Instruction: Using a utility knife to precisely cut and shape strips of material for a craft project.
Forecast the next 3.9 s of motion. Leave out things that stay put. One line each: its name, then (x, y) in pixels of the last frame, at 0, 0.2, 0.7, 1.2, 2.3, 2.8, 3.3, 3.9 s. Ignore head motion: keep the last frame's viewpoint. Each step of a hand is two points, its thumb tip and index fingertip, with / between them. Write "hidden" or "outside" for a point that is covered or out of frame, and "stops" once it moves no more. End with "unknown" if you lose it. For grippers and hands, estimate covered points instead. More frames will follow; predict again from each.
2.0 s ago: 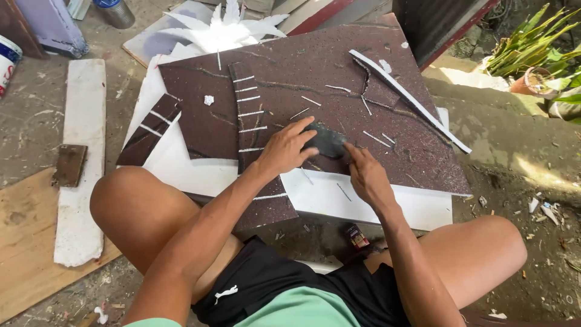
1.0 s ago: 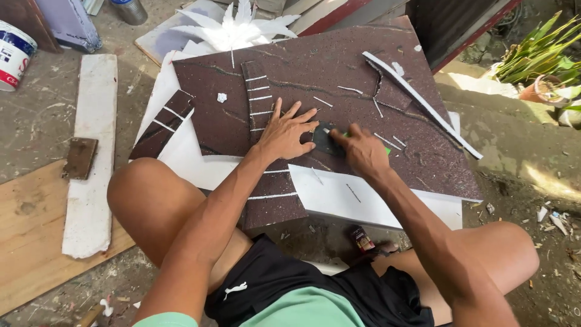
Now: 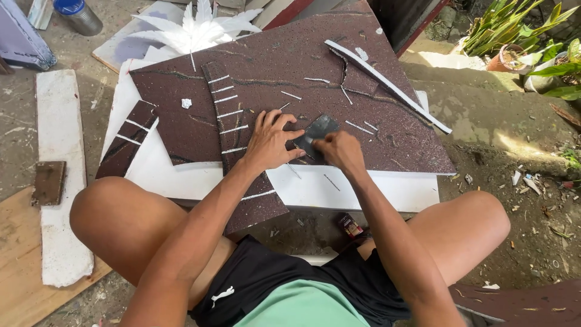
green utility knife: (345, 151) (348, 155) (361, 144) (349, 146) (373, 149) (363, 157) (351, 161) (335, 151)
folded black and tan sandpaper: (318, 135) (317, 137) (316, 139) (315, 137) (322, 122) (308, 135) stops
left hand: (302, 153)/(301, 134) (302, 154)/(302, 134) (303, 154)/(303, 135) (303, 151)/(301, 135) (298, 131)/(301, 128) (293, 149)/(297, 138) (284, 144)/(293, 132) (283, 146)/(289, 107)
right hand: (317, 143)/(322, 153) (318, 137)/(326, 145) (329, 131)/(338, 136) (327, 147)/(313, 140) (373, 126)/(368, 118) (341, 153)/(329, 141) (331, 154)/(318, 143) (308, 148)/(297, 141)

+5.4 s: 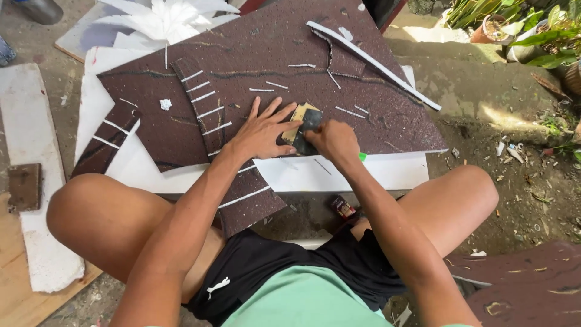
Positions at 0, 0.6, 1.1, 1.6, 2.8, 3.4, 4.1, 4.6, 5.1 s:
green utility knife: (345, 147) (346, 138) (347, 131) (340, 128) (347, 146) (342, 143) (337, 140) (350, 142) (332, 133)
folded black and tan sandpaper: (304, 128) (302, 126) (301, 126) (300, 125) (298, 126) (298, 127) (297, 125) (304, 120) (339, 100)
long brown foam strip with white stripes: (218, 137) (218, 137) (218, 137) (218, 137) (218, 137) (218, 137) (218, 137) (223, 130) (235, 131)
left hand: (294, 150)/(299, 123) (291, 148)/(299, 121) (287, 148)/(300, 121) (288, 148)/(301, 121) (290, 149)/(299, 120) (289, 149)/(297, 111) (288, 151)/(297, 119) (220, 100)/(188, 88) (236, 118)/(226, 108)
right hand: (304, 134)/(319, 145) (346, 128)/(329, 112) (328, 141)/(312, 141) (322, 143)/(305, 145) (305, 137)/(318, 146) (332, 116)/(337, 119) (312, 153)/(300, 152) (304, 139)/(313, 112) (323, 122)/(318, 107)

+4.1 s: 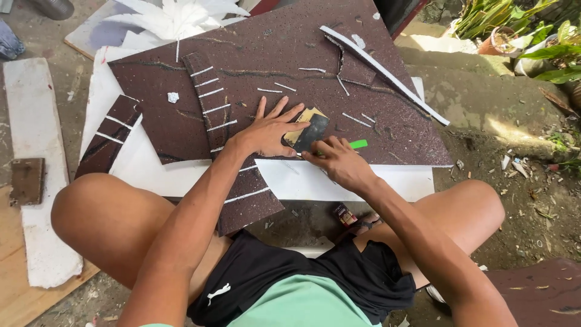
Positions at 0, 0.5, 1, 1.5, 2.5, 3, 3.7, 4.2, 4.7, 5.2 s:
green utility knife: (345, 147) (358, 149) (341, 139) (311, 148) (303, 98) (292, 105) (289, 100) (299, 105) (298, 111) (296, 126)
folded black and tan sandpaper: (308, 130) (315, 125) (355, 109) stops
long brown foam strip with white stripes: (223, 135) (232, 130) (244, 131) (274, 139) (270, 143) (270, 143) (273, 145) stops
left hand: (295, 155)/(306, 124) (230, 99)/(199, 85) (245, 119)/(235, 108) (273, 97)/(266, 86) (264, 79)/(265, 80) (264, 84)/(265, 83) (267, 85)/(267, 85) (266, 82)/(266, 83) (265, 82)/(264, 80) (262, 81)/(262, 79)
right hand: (319, 159)/(307, 157) (312, 143)/(322, 117) (332, 128)/(329, 113) (284, 153)/(297, 129) (305, 111)/(308, 87) (295, 116)/(294, 102) (293, 109)/(290, 100) (310, 112)/(300, 106) (306, 122)/(304, 105) (306, 125)/(295, 115)

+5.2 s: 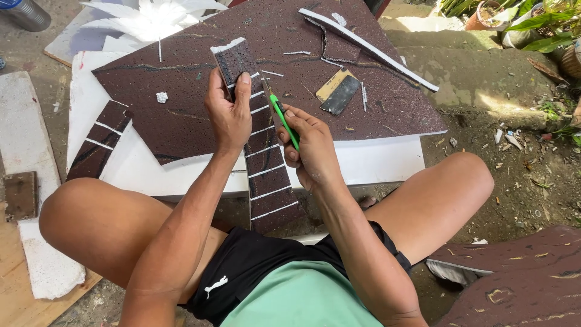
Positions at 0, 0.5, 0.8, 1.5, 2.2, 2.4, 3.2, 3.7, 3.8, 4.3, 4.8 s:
green utility knife: (281, 116) (275, 110) (273, 103) (279, 104) (300, 77) (298, 92) (287, 75) (291, 87) (288, 92) (260, 89) (260, 83)
long brown foam strip with white stripes: (262, 134) (262, 135) (262, 135) (261, 133) (261, 133) (262, 131) (254, 127) (252, 119) stops
left hand: (243, 74)/(243, 73) (245, 76)/(245, 76) (247, 76)/(247, 75) (243, 73)/(243, 71) (242, 70)/(243, 68) (241, 67)/(243, 67) (239, 62)/(238, 67) (242, 71)/(242, 70) (238, 69)/(241, 68) (236, 69)/(240, 69) (244, 73)/(244, 67)
right hand: (291, 114)/(280, 106) (285, 104)/(273, 97) (283, 98)/(273, 93) (292, 103)/(282, 96) (308, 86)/(297, 87) (283, 100)/(280, 107) (271, 83)/(269, 90) (292, 99)/(295, 86) (291, 103)/(290, 90) (269, 100)/(264, 85) (264, 89)/(266, 93)

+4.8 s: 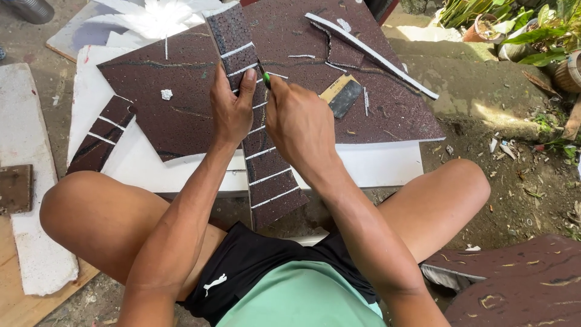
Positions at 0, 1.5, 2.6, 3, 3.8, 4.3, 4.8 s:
green utility knife: (268, 83) (283, 91) (295, 74) (284, 87) (289, 88) (274, 97) (273, 98)
long brown foam strip with white stripes: (255, 116) (258, 114) (258, 116) (253, 108) (256, 103) stops
left hand: (252, 73)/(250, 66) (252, 72)/(248, 59) (250, 72)/(250, 63) (242, 57)/(240, 59) (253, 75)/(251, 79) stops
right hand: (272, 89)/(273, 92) (296, 90)/(281, 87) (306, 73)/(292, 76) (272, 96)/(272, 89) (299, 98)/(291, 90) (286, 104)/(278, 93) (284, 106)/(277, 94)

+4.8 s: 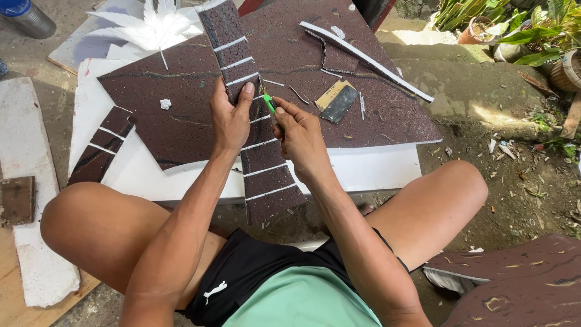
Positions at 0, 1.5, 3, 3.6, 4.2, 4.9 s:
green utility knife: (270, 104) (266, 87) (283, 83) (279, 81) (273, 77) (261, 68)
long brown foam strip with white stripes: (253, 109) (255, 109) (250, 100) (249, 94) stops
left hand: (248, 84)/(249, 82) (249, 80)/(249, 83) (246, 72)/(243, 73) (249, 78)/(243, 73) stops
right hand: (281, 112)/(273, 101) (275, 98)/(271, 91) (267, 97)/(272, 96) (288, 87)/(282, 81) (286, 83)/(279, 76) (271, 69)/(263, 67)

